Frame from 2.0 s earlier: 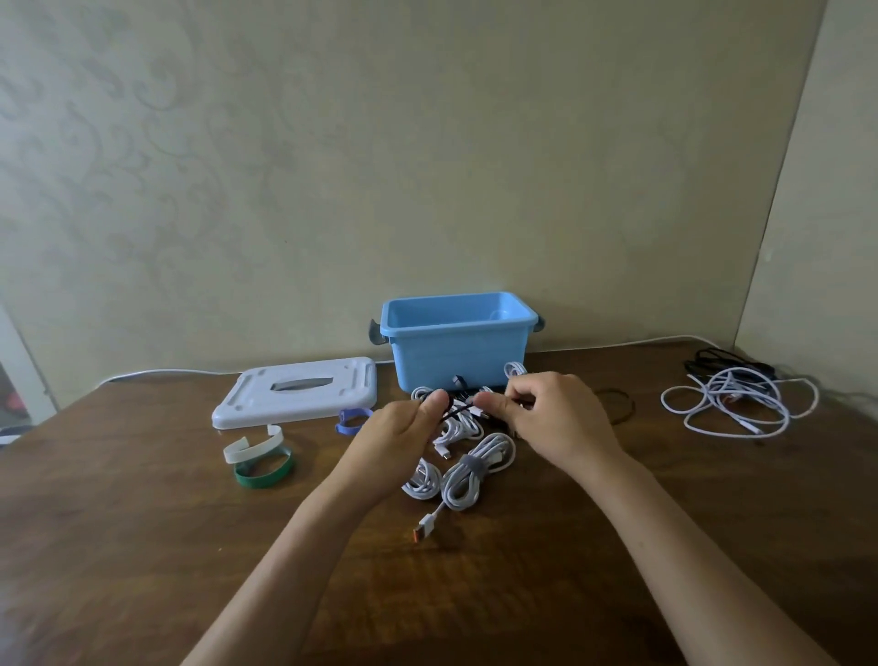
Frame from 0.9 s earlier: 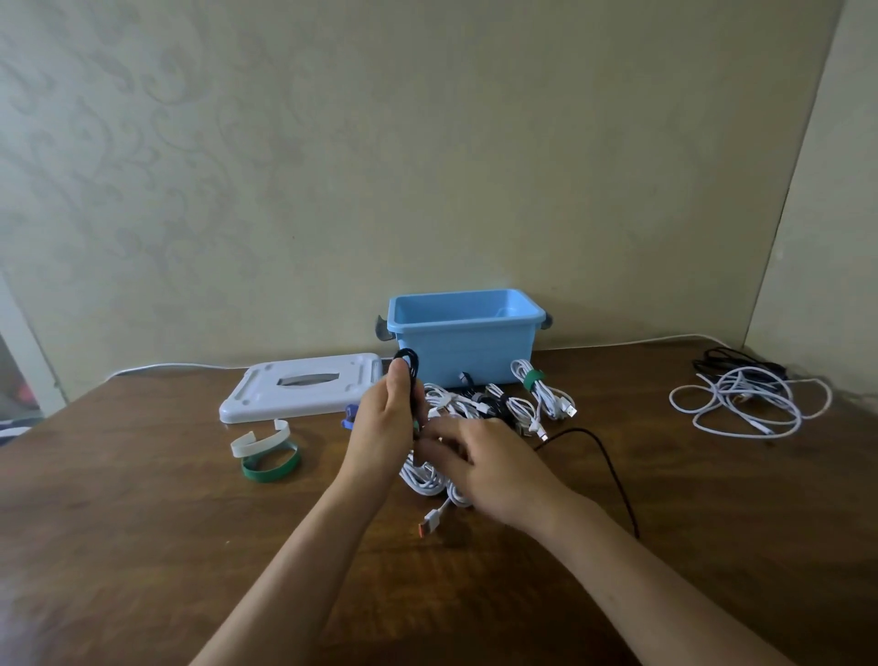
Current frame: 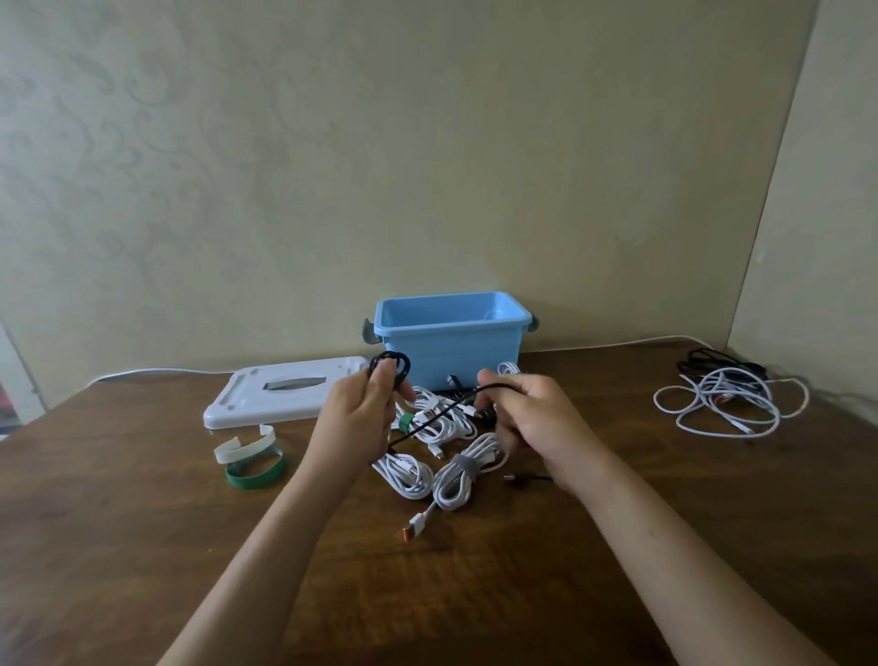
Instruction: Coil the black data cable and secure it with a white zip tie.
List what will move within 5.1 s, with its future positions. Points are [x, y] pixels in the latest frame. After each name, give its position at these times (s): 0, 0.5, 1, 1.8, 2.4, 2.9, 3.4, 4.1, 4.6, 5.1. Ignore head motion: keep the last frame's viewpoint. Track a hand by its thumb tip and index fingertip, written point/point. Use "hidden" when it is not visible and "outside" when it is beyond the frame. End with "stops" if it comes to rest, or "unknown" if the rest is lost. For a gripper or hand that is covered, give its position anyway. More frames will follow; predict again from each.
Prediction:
black data cable: [392, 391] [427, 394] [421, 386] [385, 387] [396, 389] [438, 406] [448, 412] [430, 414] [393, 372] [379, 395]
left hand: [385, 357]/[410, 397] [419, 380]/[420, 425] [420, 376]/[434, 424] [363, 351]/[403, 385] [376, 346]/[412, 398] [430, 374]/[425, 433] [447, 382]/[440, 438] [443, 386]/[464, 402] [392, 362]/[413, 386] [371, 348]/[392, 389]
right hand: [478, 377]/[475, 408] [492, 369]/[490, 385] [456, 375]/[438, 416] [389, 462]/[392, 489] [443, 423]/[441, 436] [464, 393]/[492, 404] [466, 379]/[480, 405] [430, 404]/[425, 404] [390, 451]/[403, 502] [423, 446]/[418, 450]

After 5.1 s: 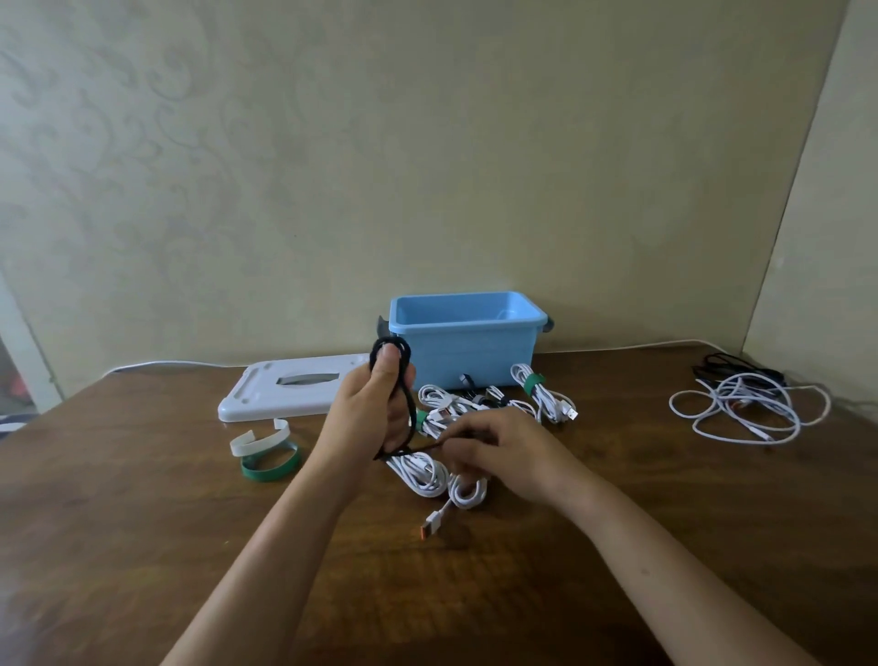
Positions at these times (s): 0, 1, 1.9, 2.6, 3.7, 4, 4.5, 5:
black data cable: [398, 391] [456, 397] [475, 423] [287, 399] [209, 400] [344, 373] [464, 387] [469, 392]
white cable tie strap: [261, 441] [261, 441] [261, 441] hidden [275, 378] [393, 358] [485, 371] [455, 396]
left hand: [391, 345]/[412, 386] [454, 382]/[467, 414] [488, 430]/[478, 431] [278, 408]/[272, 440] [211, 405]/[219, 436] [347, 379]/[350, 414] [475, 392]/[465, 427] [454, 380]/[462, 428]
right hand: [441, 444]/[436, 447] [458, 408]/[472, 397] [484, 385]/[496, 415] [347, 390]/[340, 391] [300, 386]/[293, 383] [412, 376]/[410, 386] [483, 376]/[476, 422] [454, 407]/[466, 454]

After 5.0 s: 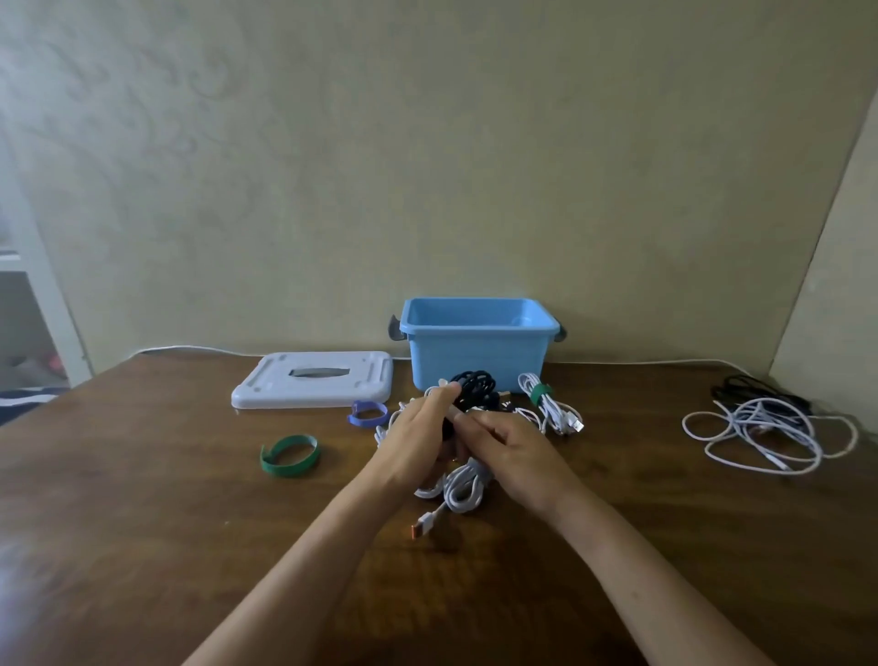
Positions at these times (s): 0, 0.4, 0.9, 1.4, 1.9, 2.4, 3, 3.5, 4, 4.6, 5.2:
black data cable: [469, 397] [467, 390] [492, 430] [517, 475] [513, 479] [484, 458] [479, 442] [470, 431] [470, 435] [475, 436] [469, 428]
white cable tie strap: [450, 400] [445, 395] [475, 428] [505, 419] [490, 404] [468, 392] [461, 401] [491, 427] [489, 451] [470, 432] [468, 430]
left hand: [455, 383]/[458, 432] [442, 373]/[447, 419] [471, 393]/[478, 454] [505, 441]/[493, 457] [504, 461]/[509, 417] [474, 439]/[486, 432] [458, 409]/[454, 433] [467, 422]/[471, 437] [468, 431]/[474, 433] [455, 422]/[459, 424] [453, 425]/[456, 425]
right hand: [452, 410]/[462, 459] [451, 408]/[462, 458] [501, 430]/[490, 437] [506, 409]/[489, 394] [489, 402]/[470, 386] [473, 423]/[457, 406] [458, 448]/[461, 428] [468, 443]/[469, 429] [468, 438]/[470, 429] [457, 446]/[460, 418] [457, 456]/[460, 421]

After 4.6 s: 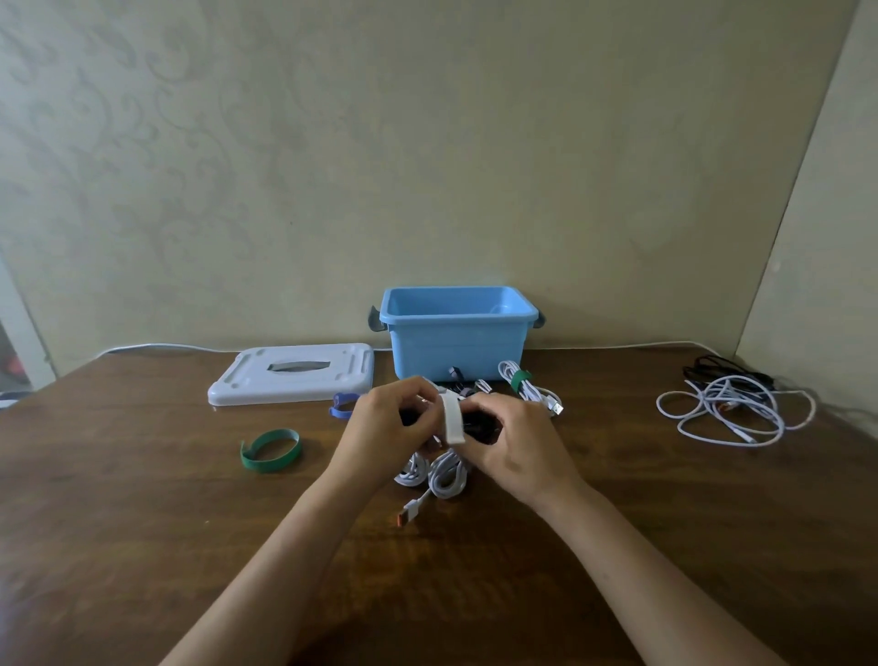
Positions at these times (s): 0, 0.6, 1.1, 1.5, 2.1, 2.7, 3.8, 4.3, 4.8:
white cable tie strap: [453, 417] [450, 415] [451, 412] [449, 426] [466, 424] [454, 415] [467, 409] [475, 411] [465, 422]
left hand: [438, 409]/[442, 410] [436, 412]/[439, 412] [447, 415]/[450, 415] [450, 405]/[452, 415] [449, 416]/[461, 414] [451, 402]/[449, 417] [464, 409]/[463, 410] [480, 419]/[476, 413] [476, 440]/[473, 411]
right hand: [440, 432]/[443, 405] [441, 442]/[443, 407] [453, 418]/[461, 421] [453, 420]/[466, 428] [463, 394]/[457, 415] [452, 417]/[463, 416] [465, 401]/[457, 424] [468, 403]/[458, 426] [464, 401]/[482, 414]

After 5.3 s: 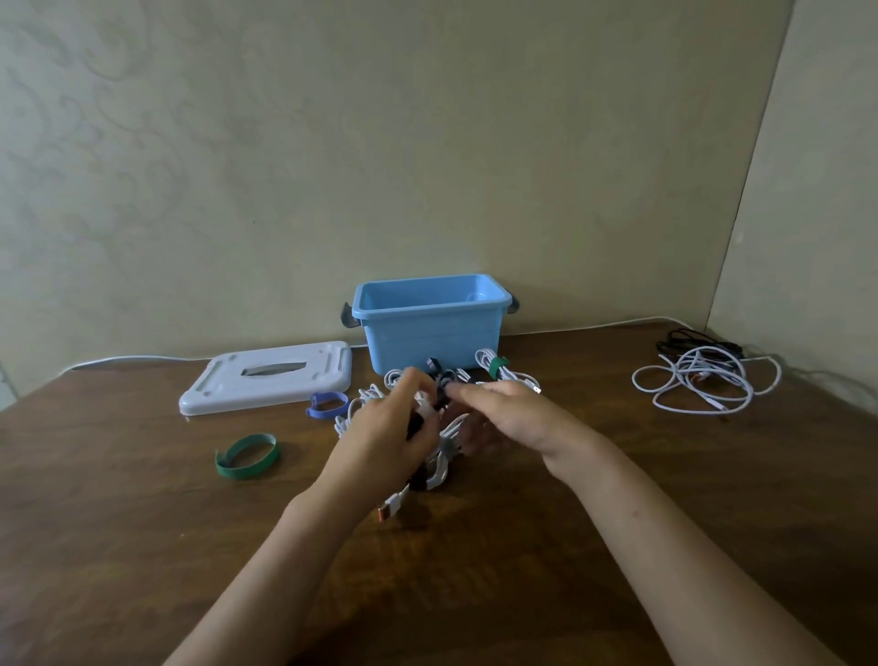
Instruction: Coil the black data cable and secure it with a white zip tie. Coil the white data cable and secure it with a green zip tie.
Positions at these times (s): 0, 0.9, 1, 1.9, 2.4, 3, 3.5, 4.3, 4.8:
black data cable: [421, 433] [455, 388] [472, 379] [491, 442] stops
white cable tie strap: [424, 404] [443, 388] [464, 378] [489, 424] stops
white data cable: [704, 380] [704, 380] [704, 380] [687, 378] [650, 372] [508, 396] [525, 425] [574, 379] [435, 327]
left hand: [435, 411]/[434, 399] [430, 386]/[417, 378] [441, 399]/[434, 391] [459, 438]/[468, 425] [476, 434]/[486, 418] [439, 381]/[464, 389] [437, 397]/[457, 389] [440, 431]/[489, 430] [389, 353]/[388, 363]
right hand: [442, 380]/[441, 415] [444, 386]/[447, 378] [464, 370]/[471, 370] [700, 366]/[712, 345] [642, 355]/[617, 352] [503, 395]/[488, 385] [572, 468]/[576, 420] [585, 325]/[569, 322] [461, 326]/[458, 312]

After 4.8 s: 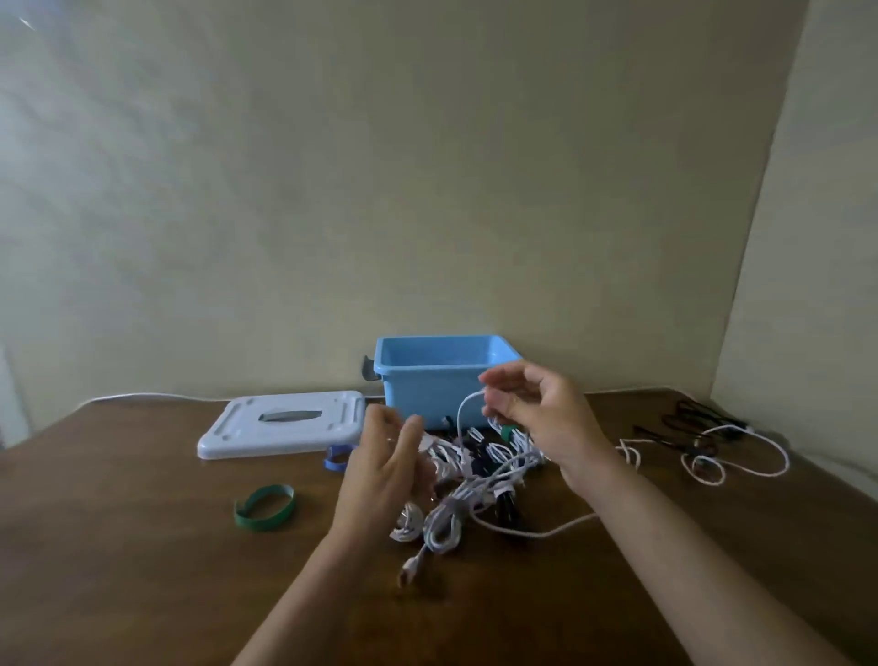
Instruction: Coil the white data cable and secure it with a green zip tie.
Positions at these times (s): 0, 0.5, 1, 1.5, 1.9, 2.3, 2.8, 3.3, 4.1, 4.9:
white data cable: [477, 405] [429, 402] [417, 449] [383, 436] [440, 448] [442, 444] [423, 437] [424, 454] [372, 428] [470, 470]
left hand: [418, 416]/[415, 425] [400, 418]/[415, 424] [378, 398]/[418, 434] [374, 381]/[425, 419] [424, 411]/[464, 456] [445, 436]/[446, 484] [418, 431]/[423, 461] [424, 412]/[454, 445] [358, 381]/[389, 419] [471, 460]/[460, 519]
right hand: [485, 394]/[484, 381] [450, 414]/[437, 437] [421, 481]/[422, 473] [449, 451]/[460, 455] [463, 432]/[483, 445] [474, 436]/[495, 449] [468, 416]/[460, 442] [421, 462]/[405, 434] [394, 504]/[405, 541] [462, 438]/[481, 447]

